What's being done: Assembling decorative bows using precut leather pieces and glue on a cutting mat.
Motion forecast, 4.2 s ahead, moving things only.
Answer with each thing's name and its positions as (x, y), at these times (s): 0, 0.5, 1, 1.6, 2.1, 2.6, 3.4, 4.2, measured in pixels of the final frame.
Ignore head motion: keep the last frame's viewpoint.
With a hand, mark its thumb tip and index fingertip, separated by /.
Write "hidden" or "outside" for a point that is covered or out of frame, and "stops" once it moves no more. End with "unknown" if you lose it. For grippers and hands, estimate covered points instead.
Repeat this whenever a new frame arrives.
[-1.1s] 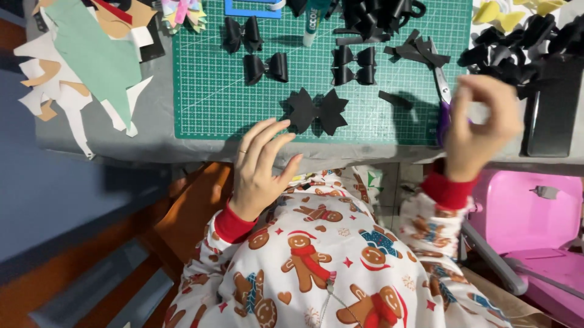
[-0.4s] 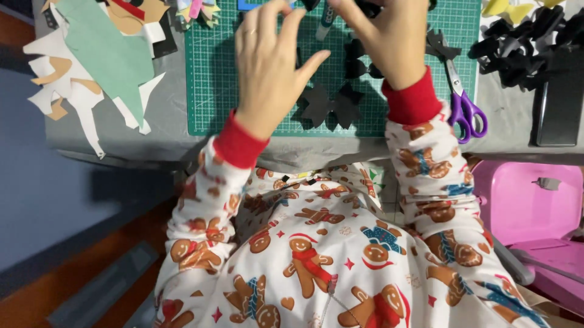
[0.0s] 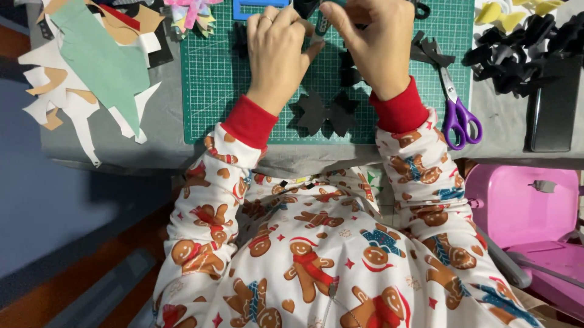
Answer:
teal glue tube: (324, 22) (463, 60) (399, 92) (361, 103) (356, 103) (352, 105) (353, 107) (357, 108)
left hand: (321, 40)/(308, 32) (333, 127)/(309, 80) (366, 181)/(333, 111) (366, 182)/(332, 116) (364, 181)/(331, 115) (363, 179)/(332, 115) (361, 178)/(333, 116) (360, 181)/(337, 117)
right hand: (330, 6)/(340, 3) (494, 58)/(484, 46) (425, 86)/(415, 78) (375, 96)/(372, 93) (362, 96)/(361, 96) (356, 100)/(360, 100) (358, 101)/(362, 101) (363, 101)/(368, 102)

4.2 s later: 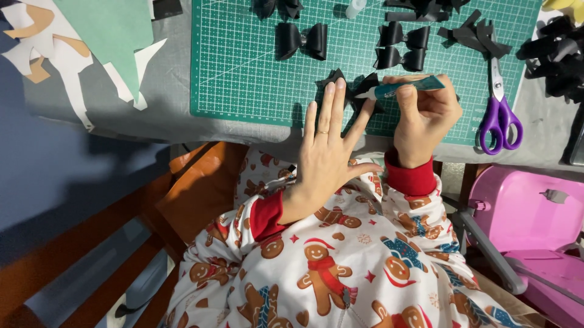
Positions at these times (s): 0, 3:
teal glue tube: (400, 87) outside
left hand: (382, 169)/(370, 96) (374, 113)/(373, 80)
right hand: (404, 81)/(408, 83) (514, 8)/outside

